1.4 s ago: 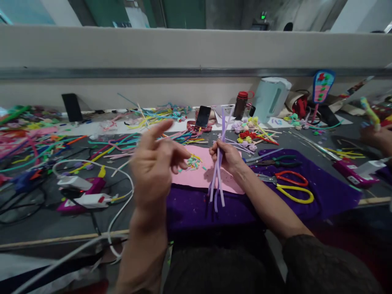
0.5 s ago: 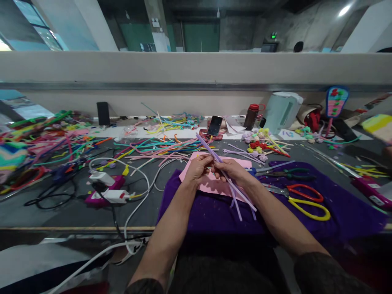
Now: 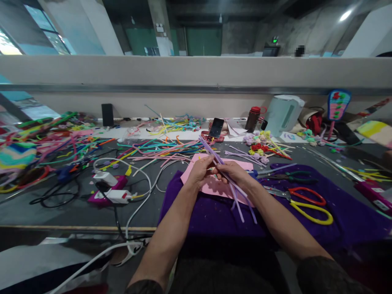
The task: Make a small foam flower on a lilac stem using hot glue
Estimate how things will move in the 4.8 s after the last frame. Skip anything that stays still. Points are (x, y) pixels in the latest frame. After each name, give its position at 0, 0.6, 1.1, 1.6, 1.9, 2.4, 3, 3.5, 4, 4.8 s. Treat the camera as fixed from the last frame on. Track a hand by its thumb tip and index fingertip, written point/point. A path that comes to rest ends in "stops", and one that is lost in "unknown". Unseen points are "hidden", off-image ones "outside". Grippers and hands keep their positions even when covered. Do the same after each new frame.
bunch of lilac pipe cleaners: (226, 174) (220, 174) (216, 176) (209, 178) (212, 179) (207, 186) (208, 190) (208, 191) (209, 190) (208, 195)
left hand: (214, 156)/(218, 160) (208, 156)/(209, 159) (206, 156)/(208, 156) (209, 158)/(211, 158) (214, 160)/(217, 158) (212, 158)/(213, 158) (223, 164)/(224, 169) (223, 166)/(223, 172) (223, 165)/(225, 171) (224, 168)/(225, 177)
right hand: (217, 166)/(214, 173) (215, 170)/(212, 177) (214, 168)/(213, 178) (217, 163)/(212, 176) (212, 168)/(212, 180) (213, 166)/(214, 179) (223, 160)/(221, 165) (223, 163)/(223, 165) (223, 161)/(224, 164) (222, 164)/(222, 167)

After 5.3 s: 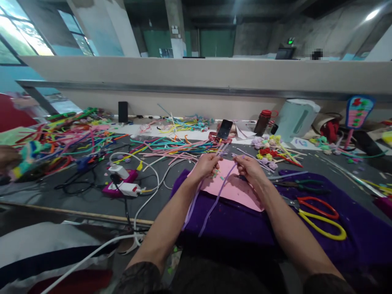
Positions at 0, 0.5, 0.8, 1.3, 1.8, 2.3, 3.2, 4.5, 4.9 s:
bunch of lilac pipe cleaners: (200, 184) (174, 165) (181, 173) stops
single lilac pipe cleaner: (218, 197) (218, 198) (220, 198) (223, 200) (220, 197) (223, 196) (224, 198) (219, 195) (198, 195)
scissors with yellow and red handles: (307, 213) (307, 213) (307, 213) (307, 213) (307, 213) (305, 205) (346, 208) hidden (260, 173)
left hand: (221, 159)/(223, 163) (202, 152)/(202, 154) (206, 158)/(208, 153) (234, 171)/(233, 176) (230, 169)/(227, 173) (232, 168)/(230, 170) (235, 171)/(232, 173) (224, 164)/(222, 166) (209, 163)/(208, 163)
right hand: (236, 158)/(234, 160) (237, 158)/(235, 160) (238, 158)/(236, 159) (231, 162)/(230, 163) (266, 151)/(260, 153) (319, 213)/(308, 202) (347, 220)/(356, 195) unknown

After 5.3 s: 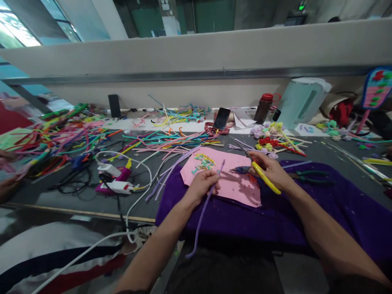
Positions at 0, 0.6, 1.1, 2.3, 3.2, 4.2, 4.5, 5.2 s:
single lilac pipe cleaner: (203, 209) (198, 195) (222, 201) (220, 212) (230, 233) (232, 239) (232, 238) (230, 246)
scissors with yellow and red handles: (257, 167) (257, 171) (258, 177) (250, 184) (265, 209) (260, 209) (258, 212) (257, 210)
left hand: (219, 175)/(218, 178) (201, 165)/(202, 166) (222, 162)/(224, 158) (226, 172)/(225, 167) (239, 190)/(241, 188) (236, 190)/(238, 188) stops
right hand: (249, 171)/(248, 155) (249, 174)/(246, 157) (249, 179)/(245, 161) (246, 185)/(242, 170) (264, 213)/(253, 187) (259, 216)/(250, 195) (259, 226)/(250, 196) (254, 219)/(248, 197)

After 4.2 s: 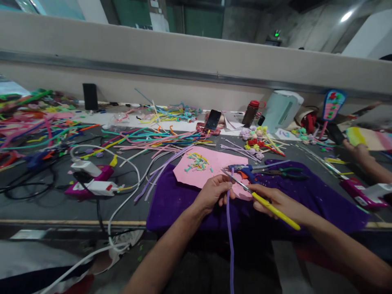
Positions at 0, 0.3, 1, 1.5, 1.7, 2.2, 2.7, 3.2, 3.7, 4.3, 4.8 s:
single lilac pipe cleaner: (230, 232) (230, 231) (229, 238) (234, 244) (222, 245) (225, 245) (214, 234) (226, 234) (220, 235) (220, 233) (219, 231)
scissors with yellow and red handles: (258, 198) (256, 200) (255, 198) (248, 185) (247, 184) (249, 187) (256, 197) (250, 189) (250, 187) (254, 198) (248, 189)
left hand: (233, 185)/(233, 183) (232, 183)/(232, 182) (232, 185)/(233, 181) (229, 180)/(229, 184) (228, 181)/(229, 186) (229, 184)/(229, 190) (228, 178)/(227, 182) (230, 183)/(228, 190) (229, 186)/(228, 192) (230, 180)/(229, 183) (230, 183)/(228, 189)
right hand: (254, 207)/(244, 189) (255, 216)/(244, 190) (251, 209)/(243, 191) (243, 189)/(240, 190) (242, 190)/(238, 188) (245, 195)/(240, 190) (251, 203)/(247, 198) (244, 191)/(241, 193) (243, 190)/(246, 195) (249, 206)/(246, 201) (243, 192)/(241, 193)

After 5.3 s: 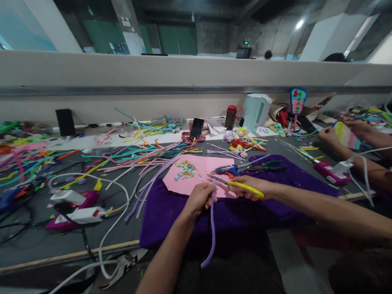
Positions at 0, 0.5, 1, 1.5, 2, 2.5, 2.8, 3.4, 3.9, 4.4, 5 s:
single lilac pipe cleaner: (213, 228) (209, 225) (213, 220) (215, 218) (209, 215) (214, 212) (213, 208) (217, 212) (217, 208) (212, 204) (214, 203)
scissors with yellow and red handles: (235, 184) (235, 193) (233, 186) (234, 185) (235, 193) (233, 188) (240, 184) (235, 190) (234, 186) (239, 193) (236, 189)
right hand: (230, 187)/(233, 190) (232, 199)/(230, 196) (227, 189)/(228, 192) (229, 188)/(232, 191) (230, 199)/(228, 196) (228, 189)/(228, 192) (234, 190)/(235, 192) (229, 193)/(231, 196) (228, 189)/(232, 193) (234, 199)/(234, 199) (231, 196)/(231, 195)

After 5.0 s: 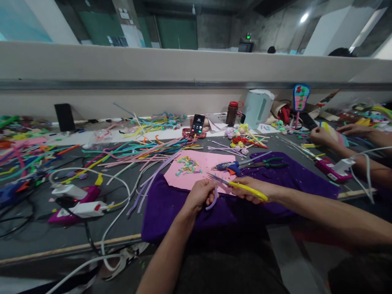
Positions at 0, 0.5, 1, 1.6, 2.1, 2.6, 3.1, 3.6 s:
single lilac pipe cleaner: (215, 198) (215, 192) (212, 193) (213, 192) (209, 186) (204, 182) (205, 183) (204, 180)
scissors with yellow and red handles: (236, 185) (244, 182) (236, 189) (234, 184) (239, 186) (237, 185) (233, 185) (229, 176)
left hand: (218, 182)/(217, 192) (216, 180)/(216, 187) (214, 178)/(215, 187) (218, 184)/(217, 191) (210, 175)/(212, 179) (205, 173)/(206, 176) (206, 175)/(207, 179) (203, 173)/(205, 176)
right hand: (232, 192)/(232, 191) (238, 187)/(235, 186) (231, 195)/(231, 194) (231, 192)/(228, 189) (233, 191)/(230, 187) (230, 191)/(227, 186) (228, 191)/(223, 186) (223, 180)/(221, 182)

